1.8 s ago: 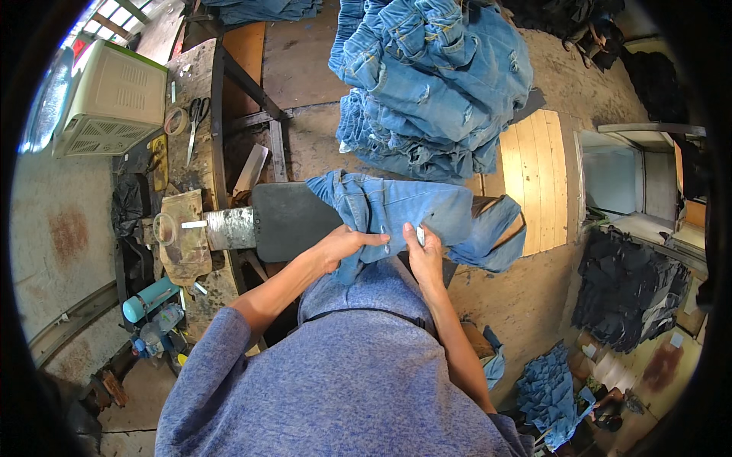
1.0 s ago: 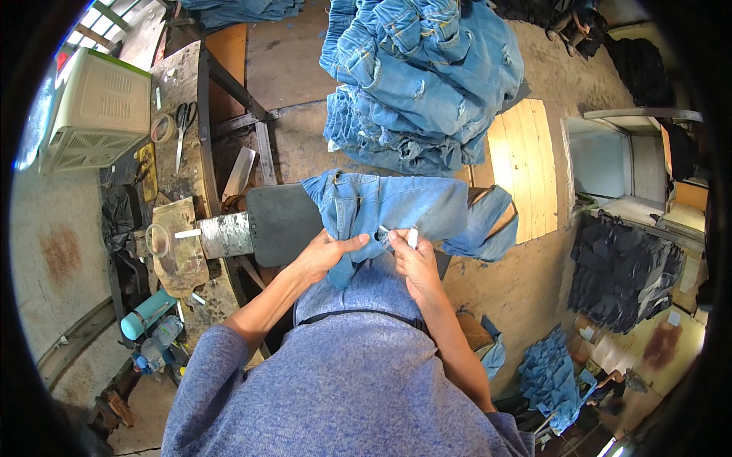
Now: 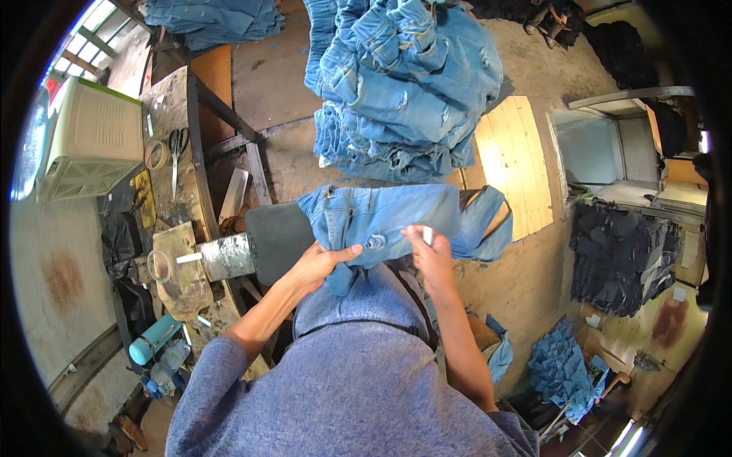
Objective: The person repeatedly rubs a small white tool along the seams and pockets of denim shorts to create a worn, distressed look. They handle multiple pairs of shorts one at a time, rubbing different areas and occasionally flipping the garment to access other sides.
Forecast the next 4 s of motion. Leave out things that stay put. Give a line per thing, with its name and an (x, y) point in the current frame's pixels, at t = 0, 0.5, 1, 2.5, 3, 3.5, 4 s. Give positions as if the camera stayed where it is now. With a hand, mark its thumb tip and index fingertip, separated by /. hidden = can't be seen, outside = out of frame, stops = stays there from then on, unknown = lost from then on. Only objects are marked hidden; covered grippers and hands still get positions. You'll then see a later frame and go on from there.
blue denim jeans with elastic waistband: (375, 223) (378, 227) (382, 224) (407, 209) (402, 211) stops
small white hand tool: (428, 235) (396, 259) (401, 253) (437, 222) (431, 221) (432, 219) (438, 214)
left hand: (361, 248)/(360, 236) (347, 276)/(358, 257) (345, 276)/(359, 253) (423, 225)/(416, 223) (411, 228)/(401, 218) stops
right hand: (407, 229)/(404, 235) (390, 253)/(402, 260) (396, 243)/(406, 247) (427, 216)/(430, 221) (416, 221)/(417, 231) (418, 220)/(417, 231) (422, 214)/(421, 224)

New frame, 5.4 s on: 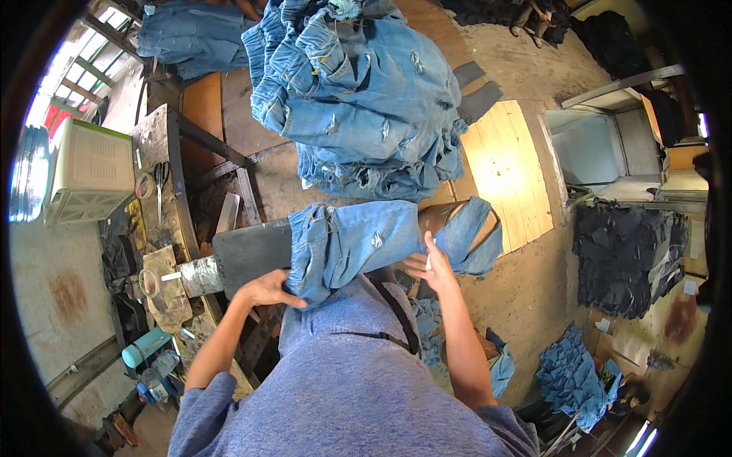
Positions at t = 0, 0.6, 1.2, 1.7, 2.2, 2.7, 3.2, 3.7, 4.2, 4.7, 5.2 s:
blue denim jeans with elastic waistband: (349, 240) (400, 212) (350, 239) (355, 237) (381, 235) (351, 225) (356, 240) (329, 244) (318, 238) stops
small white hand tool: (429, 262) (434, 247) (467, 254) (513, 244) (570, 231) (324, 249) (347, 248) (369, 248) (364, 247) (358, 247) (367, 253)
left hand: (308, 304)/(310, 287) (379, 193)/(395, 193) (332, 286)/(332, 271) (338, 251)/(318, 218) (429, 280)/(432, 236) (416, 276)/(420, 246) (325, 272)/(313, 234) (354, 221)/(346, 217) (355, 212)/(337, 212) stops
right hand: (425, 236)/(419, 246) (413, 249)/(427, 244) (459, 240)/(447, 245) (466, 211)/(448, 207) (555, 201)/(556, 214) (320, 255)/(321, 247) (522, 216)/(517, 227) (365, 243)/(367, 235) (358, 237)/(356, 226) (357, 238)/(357, 231) (361, 248)/(360, 241)

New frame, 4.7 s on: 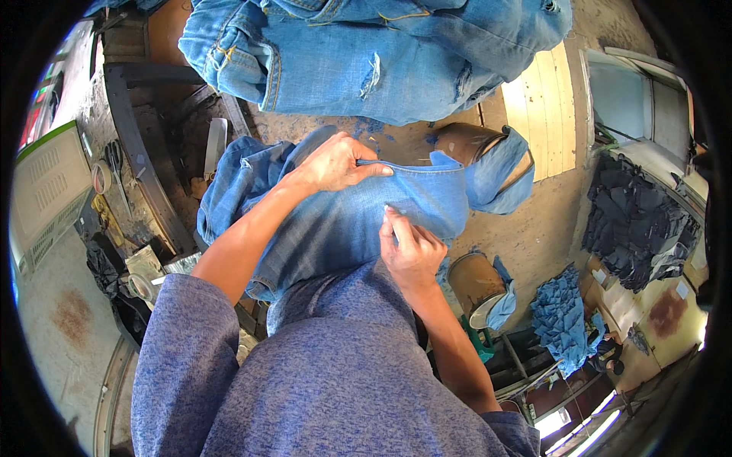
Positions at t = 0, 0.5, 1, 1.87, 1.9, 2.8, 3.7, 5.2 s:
small white hand tool: (392, 232) (404, 244) (402, 245) (401, 248) (400, 247) (425, 249) (363, 263) (356, 244)
left hand: (387, 175)/(360, 172) (388, 174)/(359, 169) (388, 173)/(358, 170) (390, 172)/(362, 168) (390, 172)/(361, 167) (377, 165)/(356, 168) (371, 152)/(344, 166) (372, 150)/(346, 163)
right hand: (390, 218)/(391, 211) (396, 234)/(395, 227) (395, 234)/(395, 229) (393, 235)/(393, 232) (393, 234)/(393, 232) (414, 239)/(418, 232) (357, 246)/(358, 247) (350, 234)/(350, 228)

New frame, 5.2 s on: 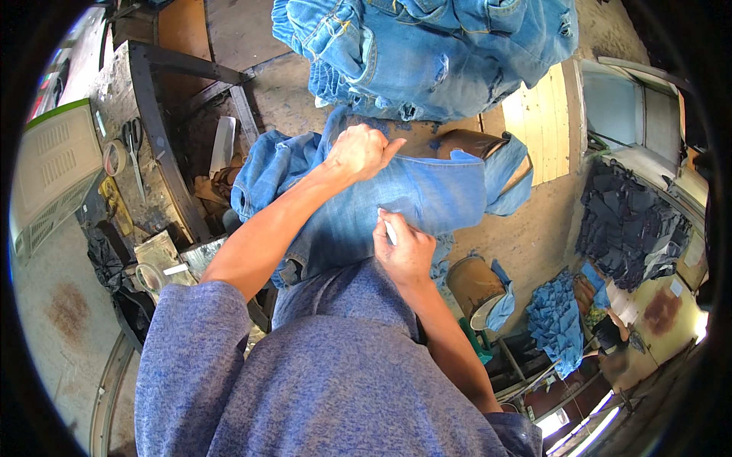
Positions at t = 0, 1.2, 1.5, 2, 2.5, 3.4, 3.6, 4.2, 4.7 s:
blue denim jeans with elastic waistband: (360, 206) (356, 204) (357, 220) (347, 212) (345, 208) (342, 208) (342, 209) (342, 211) (347, 216)
small white hand tool: (389, 230) (387, 233) (413, 250) (351, 259) (339, 248) (337, 244) (346, 253) (339, 249) (394, 232)
left hand: (401, 144)/(375, 156) (405, 143)/(374, 157) (334, 205)/(314, 191) (324, 209)/(322, 189) (325, 201)/(318, 190) (327, 198)/(316, 191) (327, 199)/(316, 192) (327, 198)/(315, 192) (290, 246)/(245, 231)
right hand: (383, 220)/(384, 214) (379, 227)/(384, 222) (403, 241)/(406, 235) (342, 250)/(342, 244) (337, 237)/(335, 234) (331, 235)/(331, 232) (340, 246)/(339, 240) (330, 241)/(331, 240) (386, 235)/(390, 231)

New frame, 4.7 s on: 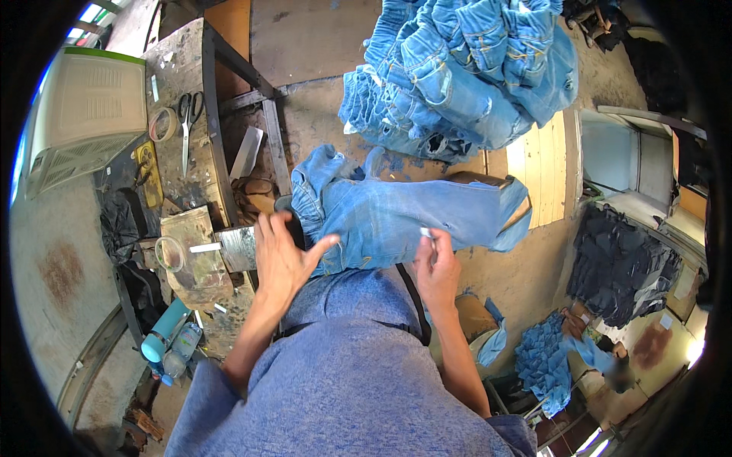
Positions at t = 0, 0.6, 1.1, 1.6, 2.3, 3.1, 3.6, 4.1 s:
blue denim jeans with elastic waistband: (389, 218) (400, 221) (395, 225) (395, 227) (397, 227) (398, 225) (400, 230) (402, 232)
small white hand tool: (428, 235) (414, 243) (419, 253) (414, 267) (416, 263) (406, 267) (434, 279) (412, 286)
left hand: (336, 238)/(293, 219) (375, 266)/(375, 245) (362, 265)/(365, 245) (385, 275)/(382, 259) (379, 278)/(378, 256) (378, 278)/(378, 258) (367, 282)/(372, 255) (361, 295)/(369, 261)
right hand: (422, 237)/(424, 236) (393, 235)/(396, 245) (403, 245)/(407, 251) (394, 267)/(393, 266) (399, 265)/(395, 268) (384, 274)/(385, 274) (424, 278)/(429, 272) (403, 287)/(411, 283)

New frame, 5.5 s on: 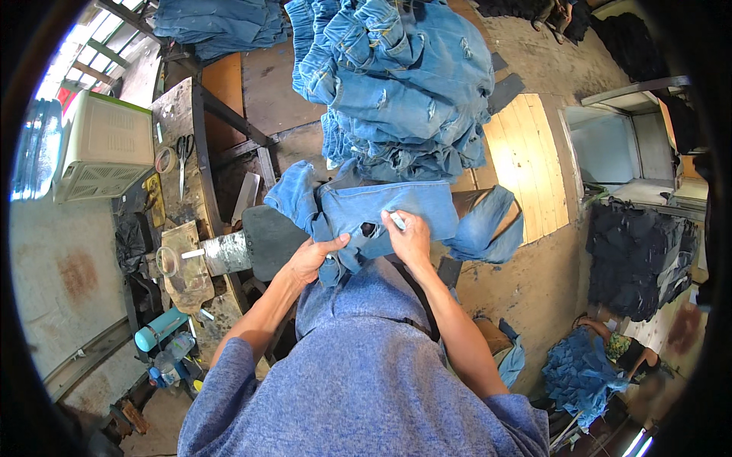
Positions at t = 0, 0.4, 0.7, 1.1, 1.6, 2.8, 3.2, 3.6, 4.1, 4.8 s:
small white hand tool: (398, 221) (398, 228) (400, 226) (399, 227) (392, 233) (389, 229) (390, 230) (394, 229) (389, 246) (460, 222)
left hand: (347, 237)/(351, 233) (371, 238)/(373, 239) (363, 241)/(369, 242) (372, 238)/(373, 237) (363, 247)/(360, 233) (364, 247)/(361, 234) (363, 245)/(362, 234) (361, 245)/(360, 234) (352, 258)/(360, 243) (388, 229)/(380, 226)
right hand: (382, 215)/(390, 222) (382, 220)/(385, 230) (384, 218)/(391, 236) (382, 219)/(388, 226) (371, 234)/(375, 244) (370, 234)/(374, 239) (372, 235)/(375, 238) (376, 234)/(381, 237) (376, 245)/(383, 244) (440, 220)/(452, 225)

